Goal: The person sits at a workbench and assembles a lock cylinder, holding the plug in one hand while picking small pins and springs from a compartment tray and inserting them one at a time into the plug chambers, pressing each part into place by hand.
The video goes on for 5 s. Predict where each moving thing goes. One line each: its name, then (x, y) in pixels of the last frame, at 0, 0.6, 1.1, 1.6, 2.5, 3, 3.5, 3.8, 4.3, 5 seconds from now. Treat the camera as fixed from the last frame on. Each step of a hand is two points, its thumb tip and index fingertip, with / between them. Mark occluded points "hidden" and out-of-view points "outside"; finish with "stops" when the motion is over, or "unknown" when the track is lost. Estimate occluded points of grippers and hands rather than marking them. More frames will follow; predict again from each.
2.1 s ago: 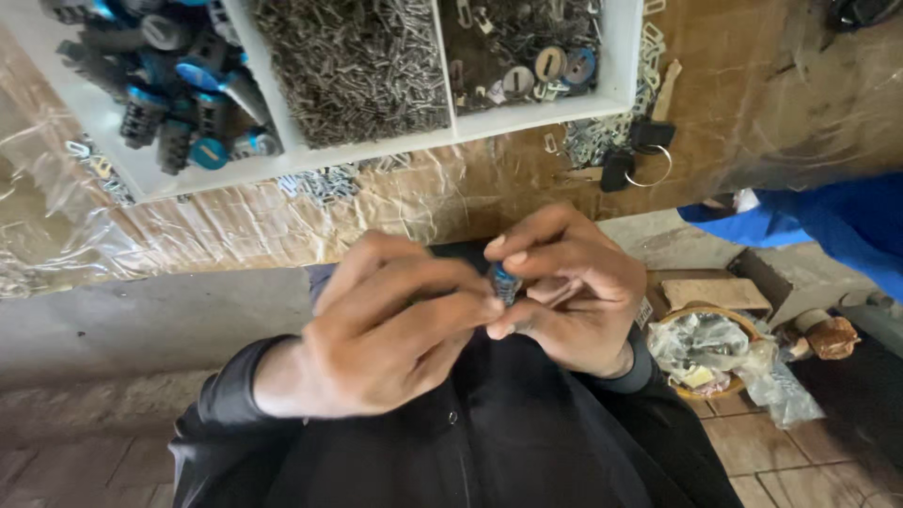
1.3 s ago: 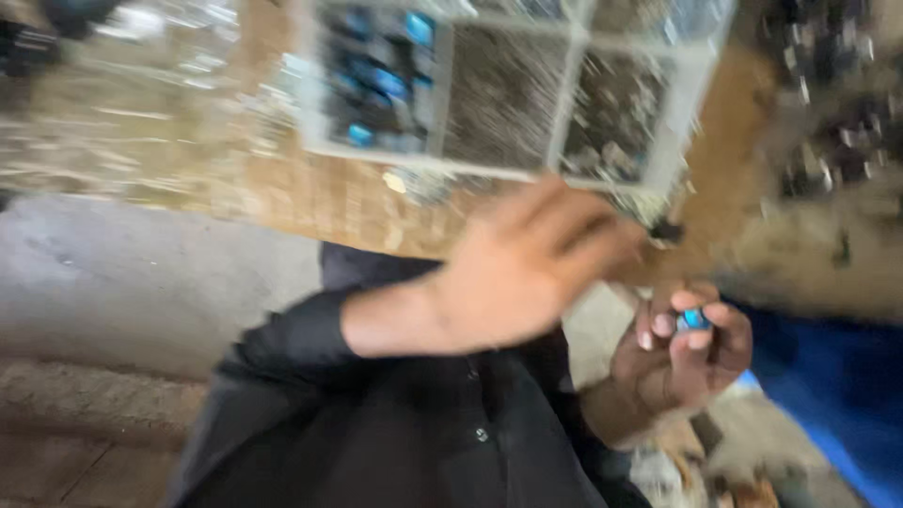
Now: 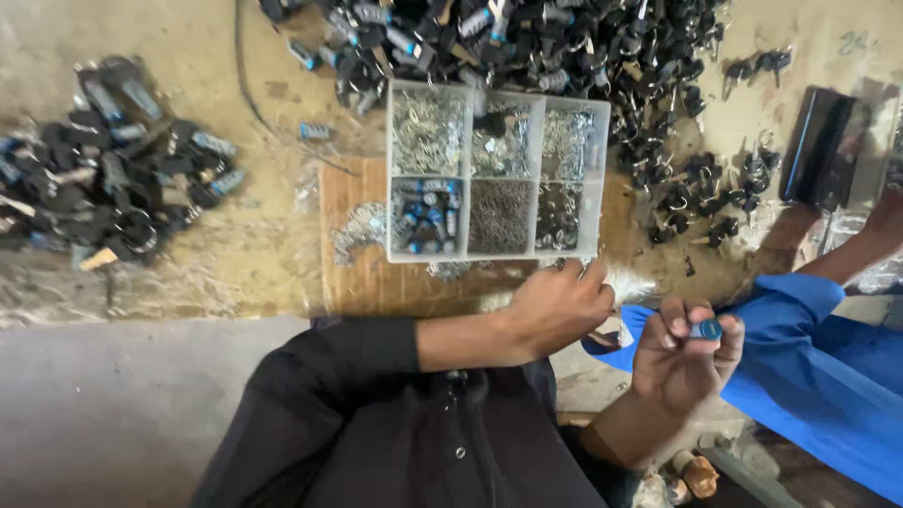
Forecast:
grey lock plug with blue cap: (704, 330) (510, 318) (507, 327) hidden hidden hidden hidden hidden hidden hidden
pair of black-headed keys on a ring: hidden (481, 339) (481, 370) hidden hidden hidden hidden hidden hidden hidden
grey lock plug with blue cap: hidden hidden hidden hidden (528, 278) (569, 217) (557, 228) (551, 243) (548, 242) (542, 245)
left hand: (597, 310)/(592, 296) (492, 327)/(501, 312) (479, 358)/(501, 333) (372, 154)/(343, 108) (502, 285)/(514, 271) (489, 225)/(492, 217) (504, 229)/(516, 215) (542, 240)/(546, 226) stops
right hand: (707, 348)/(723, 329) (527, 321)/(511, 309) (517, 333)/(512, 321) (537, 282)/(556, 226) (543, 271)/(527, 245) (579, 223)/(575, 197) (545, 248)/(563, 212) (537, 260)/(561, 234) (540, 251)/(561, 227) (530, 254)/(558, 236)

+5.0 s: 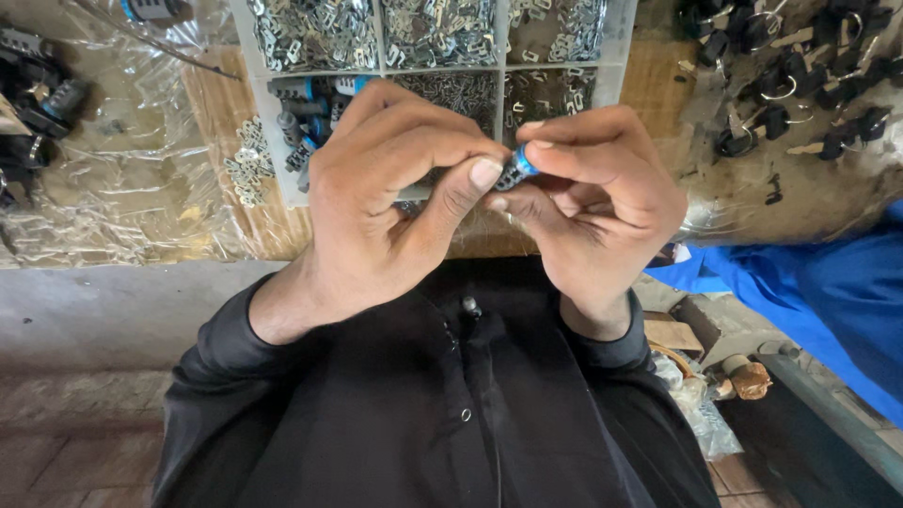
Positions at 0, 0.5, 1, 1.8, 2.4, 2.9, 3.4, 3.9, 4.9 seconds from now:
grey lock plug with blue cap: (515, 168) (517, 158) (510, 168) (523, 148) (547, 127) (518, 150) (525, 147) (517, 151) (522, 143)
left hand: (500, 167)/(494, 150) (495, 166)/(499, 143) (487, 178)/(483, 157) (472, 159)/(461, 146) (458, 137)/(452, 122) (488, 162)/(483, 142) (481, 139)/(473, 120) (484, 161)/(484, 146) (488, 159)/(483, 148)
right hand: (499, 181)/(537, 156) (500, 176)/(543, 144) (499, 180)/(528, 157) (499, 178)/(545, 127) (515, 160)/(555, 117) (494, 172)/(537, 132) (503, 172)/(545, 128) (496, 174)/(537, 135) (495, 168)/(543, 136)

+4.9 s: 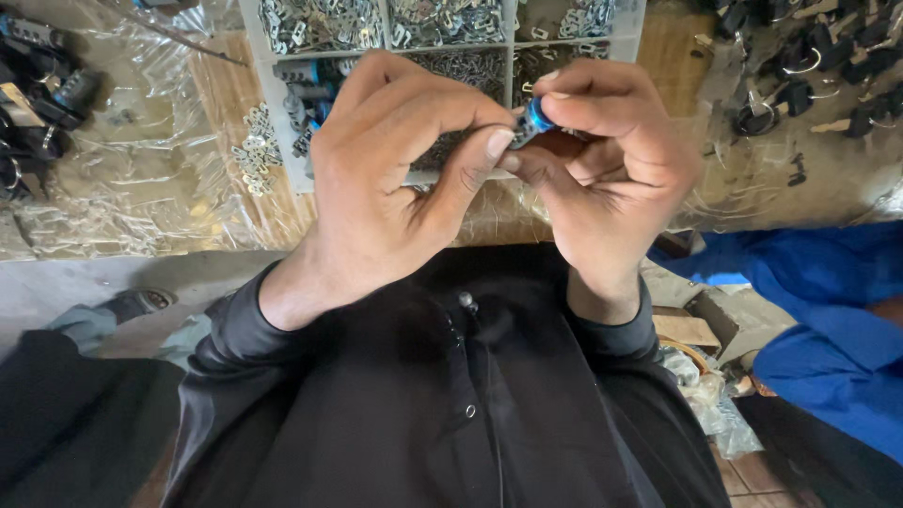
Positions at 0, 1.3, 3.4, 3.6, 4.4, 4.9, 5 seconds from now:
grey lock plug with blue cap: (532, 123) (527, 121) (582, 278) (583, 272) (719, 181) (573, 307) (571, 313)
left hand: (497, 137)/(492, 125) (478, 128)/(466, 104) (629, 185)/(665, 166) unknown
right hand: (505, 150)/(554, 113) (503, 149)/(552, 101) (559, 291)/(598, 274) (562, 281)/(600, 263) (677, 208)/(753, 181) (568, 328)/(597, 296) (565, 334)/(592, 302)

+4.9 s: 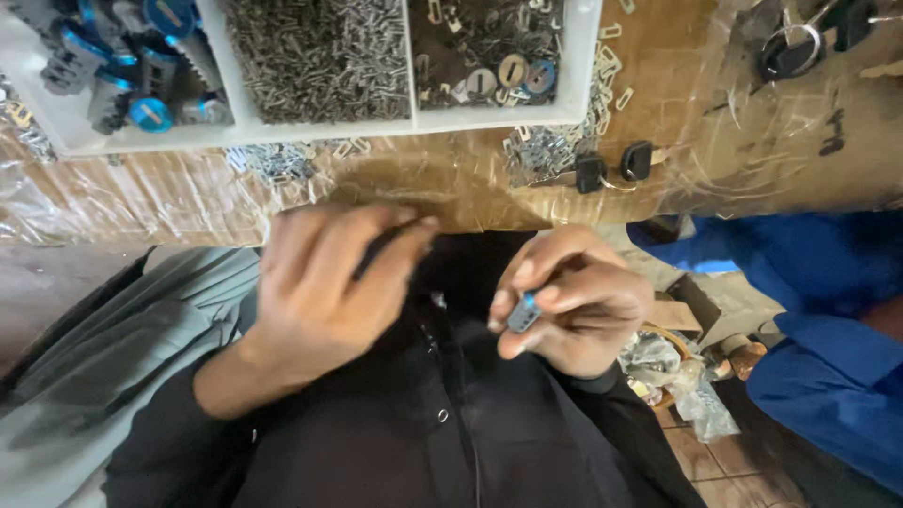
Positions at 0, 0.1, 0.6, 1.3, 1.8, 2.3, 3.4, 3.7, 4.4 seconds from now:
grey lock plug with blue cap: (525, 312) (521, 320) (464, 287) (322, 301) (331, 290) (429, 277) (436, 287) (446, 297) (461, 287)
left hand: (406, 243)/(421, 229) (449, 237)/(477, 201) (425, 285)/(417, 278) (286, 326)/(261, 317) (255, 277)/(207, 239) (302, 272)/(284, 277) (370, 220)/(362, 168) (342, 244)/(351, 232) (434, 311)/(445, 309)
right hand: (519, 338)/(554, 298) (514, 346)/(546, 307) (457, 315)/(479, 268) (331, 329)/(312, 292) (331, 320)/(320, 270) (424, 306)/(441, 246) (430, 315)/(443, 267) (442, 322)/(457, 273) (466, 318)/(467, 279)

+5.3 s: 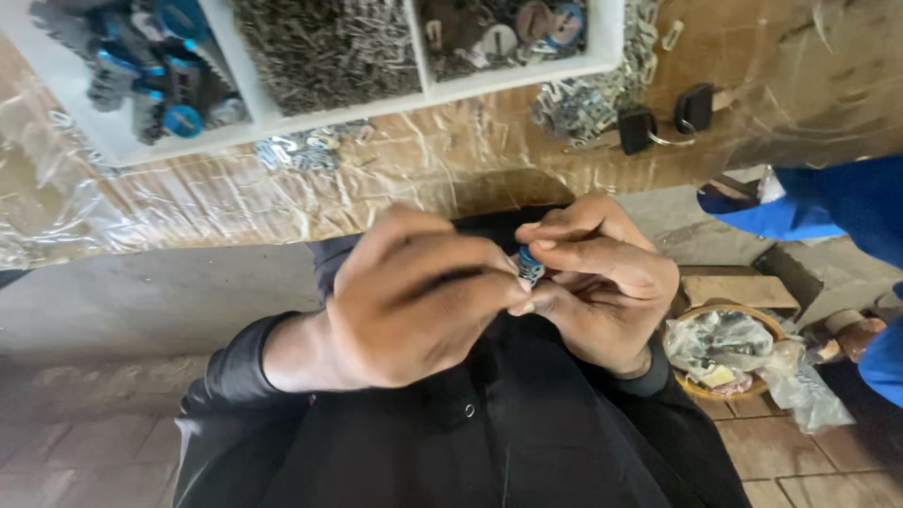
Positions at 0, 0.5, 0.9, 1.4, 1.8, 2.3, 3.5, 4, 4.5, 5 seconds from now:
grey lock plug with blue cap: (528, 267) (569, 272) (565, 263) (499, 290) (529, 313) (583, 318) (553, 271) (503, 270) (787, 249) (387, 295)
pair of black-headed keys on a ring: (666, 123) (666, 123) (666, 123) (666, 123) (666, 123) (666, 123) (666, 123) (666, 123) (685, 120) (300, 317)
left hand: (499, 294)/(506, 291) (496, 223)/(512, 201) (446, 223)/(459, 224) (481, 324)/(491, 306) (427, 246)/(434, 222) (417, 155)/(427, 124) (441, 246)/(444, 240) (478, 307)/(489, 287) (639, 169)/(692, 104) (331, 321)/(285, 307)
right hand: (519, 299)/(532, 252) (554, 298)/(581, 256) (549, 293)/(574, 242) (502, 326)/(502, 279) (520, 342)/(526, 295) (572, 345)/(591, 300) (545, 298)/(566, 251) (506, 305)/(510, 263) (775, 258)/(792, 232) (410, 288)/(405, 260)

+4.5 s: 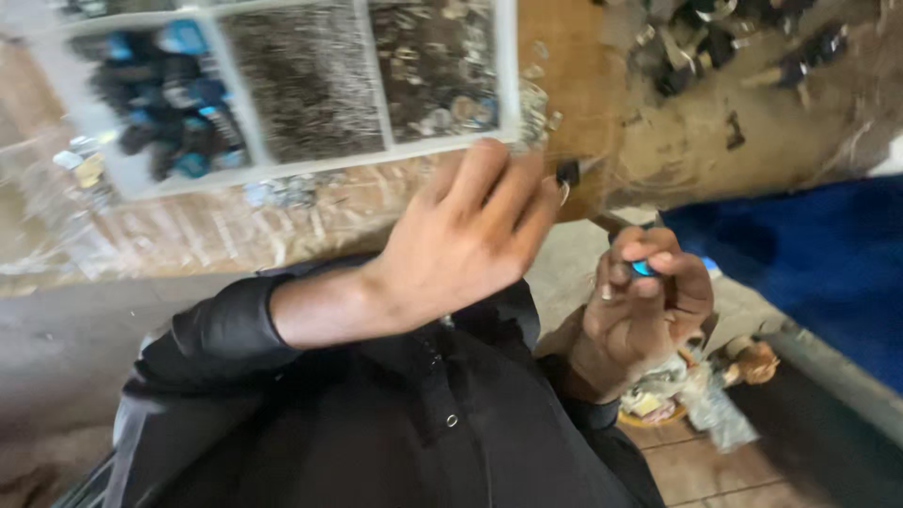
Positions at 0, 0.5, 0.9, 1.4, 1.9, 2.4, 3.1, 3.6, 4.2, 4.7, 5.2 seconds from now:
grey lock plug with blue cap: (643, 268) (350, 313) (344, 297) (316, 302) hidden hidden hidden hidden hidden hidden hidden
pair of black-headed keys on a ring: (564, 179) (264, 336) (206, 345) (254, 346) hidden hidden hidden hidden hidden hidden hidden
grey lock plug with blue cap: hidden hidden hidden hidden hidden (363, 15) (401, 96) (403, 114) (393, 121) (395, 123) (408, 87)
left hand: (536, 211)/(559, 169) (305, 331)/(268, 319) (272, 324)/(238, 306) (273, 347)/(258, 323) outside (229, 108)/(213, 47) (331, 112)/(300, 79) (341, 106)/(327, 72) (353, 128)/(319, 102) (341, 138)/(323, 112) (327, 87)/(295, 71)
right hand: (637, 275)/(646, 257) (370, 306)/(367, 283) (362, 289)/(366, 259) (308, 313)/(302, 273) (269, 100)/(230, 70) (361, 4)/outside (383, 144)/(411, 64) (392, 144)/(426, 91) (386, 149)/(409, 114) (380, 149)/(415, 123) (393, 130)/(423, 61)

